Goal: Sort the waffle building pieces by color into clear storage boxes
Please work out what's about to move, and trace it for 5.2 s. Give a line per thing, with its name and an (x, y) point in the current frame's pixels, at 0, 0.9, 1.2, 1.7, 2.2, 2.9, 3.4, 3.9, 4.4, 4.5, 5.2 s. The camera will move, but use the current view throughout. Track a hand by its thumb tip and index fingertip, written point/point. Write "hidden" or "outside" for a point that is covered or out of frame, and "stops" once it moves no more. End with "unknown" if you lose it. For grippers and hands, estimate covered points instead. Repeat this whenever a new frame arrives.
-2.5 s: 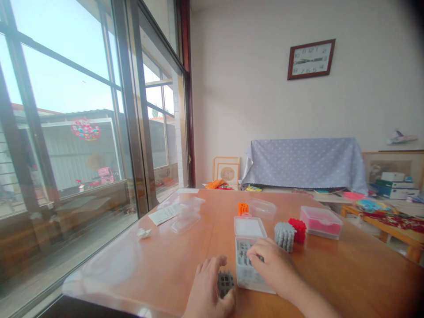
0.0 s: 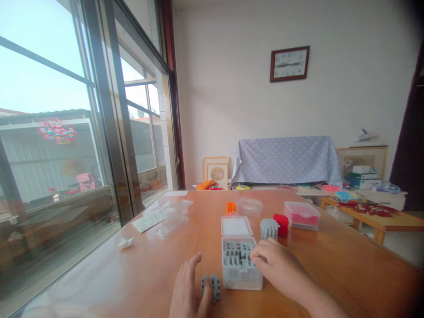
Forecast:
gray waffle piece: (211, 286) (211, 282) (210, 277) (233, 250) (247, 251) (246, 257) hidden hidden hidden hidden hidden
gray waffle piece: hidden hidden (207, 288) (207, 288) (207, 288) (207, 288) (209, 285) (205, 283) (205, 282) (204, 282) (232, 244)
left hand: (205, 282)/(199, 258) (208, 296)/(213, 267) (210, 293)/(206, 264) (209, 287)/(196, 256) (207, 283)/(198, 257) (207, 286)/(204, 261) (205, 297)/(212, 262) (210, 296)/(203, 273) (207, 297)/(203, 275) (206, 297)/(201, 276) (220, 276)/(214, 249)
right hand: (259, 258)/(258, 269) (242, 261)/(238, 266) (224, 271)/(215, 266) (238, 250)/(229, 244) (257, 249)/(251, 248) (254, 252)/(247, 253) (237, 261)/(232, 268) (216, 277)/(209, 276) (220, 270)/(211, 267) (221, 271)/(212, 265) (243, 241)/(239, 239)

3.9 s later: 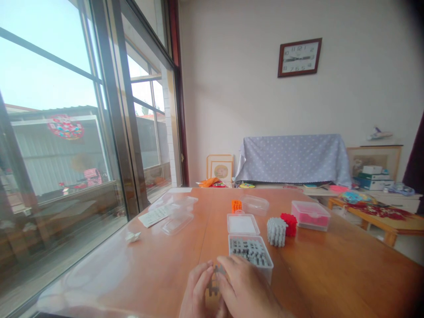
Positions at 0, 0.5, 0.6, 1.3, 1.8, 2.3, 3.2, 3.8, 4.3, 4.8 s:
clear hinged storage box: (250, 255) (250, 255) (250, 255) (250, 255) (250, 255) (250, 255) (250, 255) (250, 255) (256, 264) (254, 268)
gray waffle piece: (215, 281) (215, 280) (214, 279) (241, 242) (240, 250) (239, 256) hidden hidden hidden hidden
left hand: (217, 293)/(211, 270) (214, 294)/(211, 272) (214, 294)/(209, 273) (228, 274)/(222, 247) (236, 274)/(230, 246) (236, 274)/(233, 249) (237, 272)/(240, 253) (227, 249)/(219, 234) (245, 276)/(226, 229) (251, 279)/(236, 237)
right hand: (224, 275)/(216, 273) (228, 268)/(219, 264) (229, 268)/(219, 262) (251, 240)/(247, 237) (251, 249)/(244, 245) (249, 253)/(241, 256) (266, 258)/(257, 258) (270, 242)/(264, 235) (268, 230)/(260, 225) (273, 230)/(260, 227)

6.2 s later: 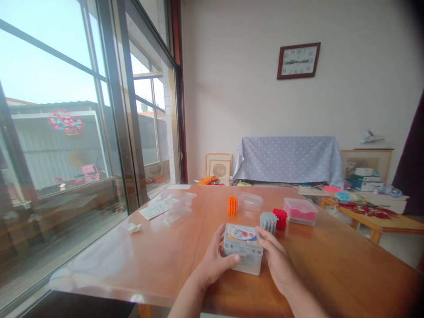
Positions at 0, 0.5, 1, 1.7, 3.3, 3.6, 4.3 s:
clear hinged storage box: (243, 248) (243, 249) (242, 247) (243, 247) (244, 237) (263, 222) (303, 187)
left hand: (237, 257)/(227, 226) (233, 248)/(229, 226) (232, 249)/(228, 228) (236, 256)/(231, 229) unknown
right hand: (262, 238)/(257, 228) (260, 241)/(257, 229) (256, 244)/(255, 229) (250, 258)/(253, 233) (253, 258)/(253, 224) (273, 237)/(275, 208) (311, 191)/(313, 177)

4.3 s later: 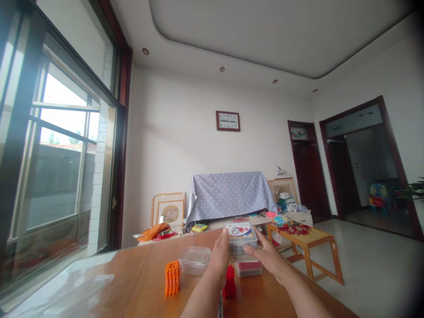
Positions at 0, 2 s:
left hand: (228, 229)/(235, 232) (216, 239)/(219, 245)
right hand: (248, 246)/(248, 224) (263, 262)/(265, 259)

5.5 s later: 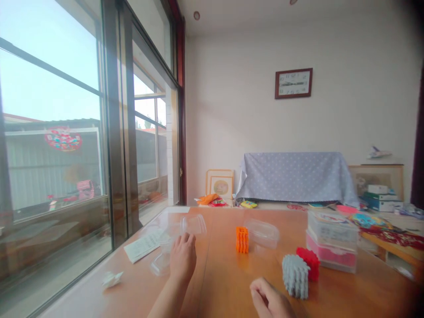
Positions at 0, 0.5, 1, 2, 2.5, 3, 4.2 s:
clear plastic tub: (176, 229) (176, 229) (175, 237) (234, 276) (236, 290) (237, 291) (240, 302)
clear tub lid: hidden hidden (176, 229) (233, 262) (234, 274) (235, 274) (233, 268)
small clear lid: (195, 224) (209, 247) stops
left hand: (194, 244)/(197, 245) (194, 248)/(195, 237) (179, 246)/(182, 240) (218, 272)/(214, 279) (212, 276)/(209, 267) (215, 273)/(215, 274) (224, 289)/(210, 254)

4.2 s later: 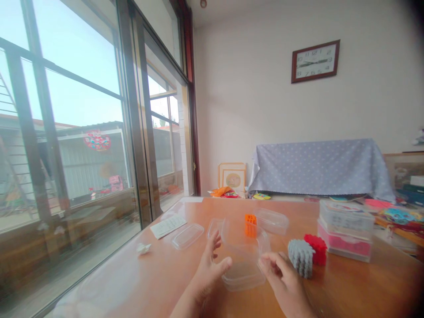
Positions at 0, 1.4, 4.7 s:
clear plastic tub: (242, 269) (242, 267) (258, 264)
clear tub lid: (237, 244) (190, 235) (199, 229)
stack of orange waffle pieces: (251, 225) (251, 225) (242, 234)
left hand: (229, 257)/(218, 233) (194, 240)/(186, 239) (247, 247)/(244, 235)
right hand: (263, 264)/(262, 264) (270, 260)/(271, 253) (276, 258)/(270, 258)

